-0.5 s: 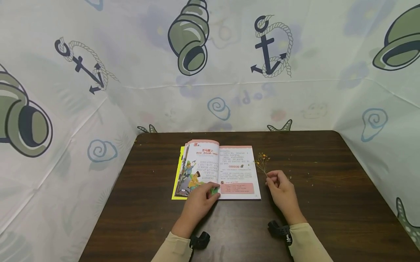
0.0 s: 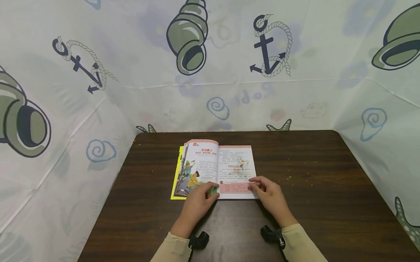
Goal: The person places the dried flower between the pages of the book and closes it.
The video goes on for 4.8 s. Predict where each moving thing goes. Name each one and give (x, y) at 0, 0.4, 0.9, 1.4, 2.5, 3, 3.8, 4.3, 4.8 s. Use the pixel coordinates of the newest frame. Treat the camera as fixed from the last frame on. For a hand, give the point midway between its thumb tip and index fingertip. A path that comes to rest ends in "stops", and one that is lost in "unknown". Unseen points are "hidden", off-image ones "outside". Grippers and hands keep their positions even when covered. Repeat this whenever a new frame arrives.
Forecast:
dried flower sprig: (241, 169) (240, 172) (233, 172) (232, 171) (231, 171) (231, 171) (231, 171) hidden hidden
book with yellow cover: (217, 171) (217, 171) (217, 171) (217, 171) (218, 170) (217, 169) (218, 168) (221, 165) (233, 167)
left hand: (214, 190) (214, 190) (214, 190) (214, 190) (183, 176) (178, 175) (178, 170) (191, 172) (217, 187)
right hand: (243, 183) (240, 187) (233, 191) (232, 192) (231, 194) (231, 194) (236, 187) (238, 181) (243, 177)

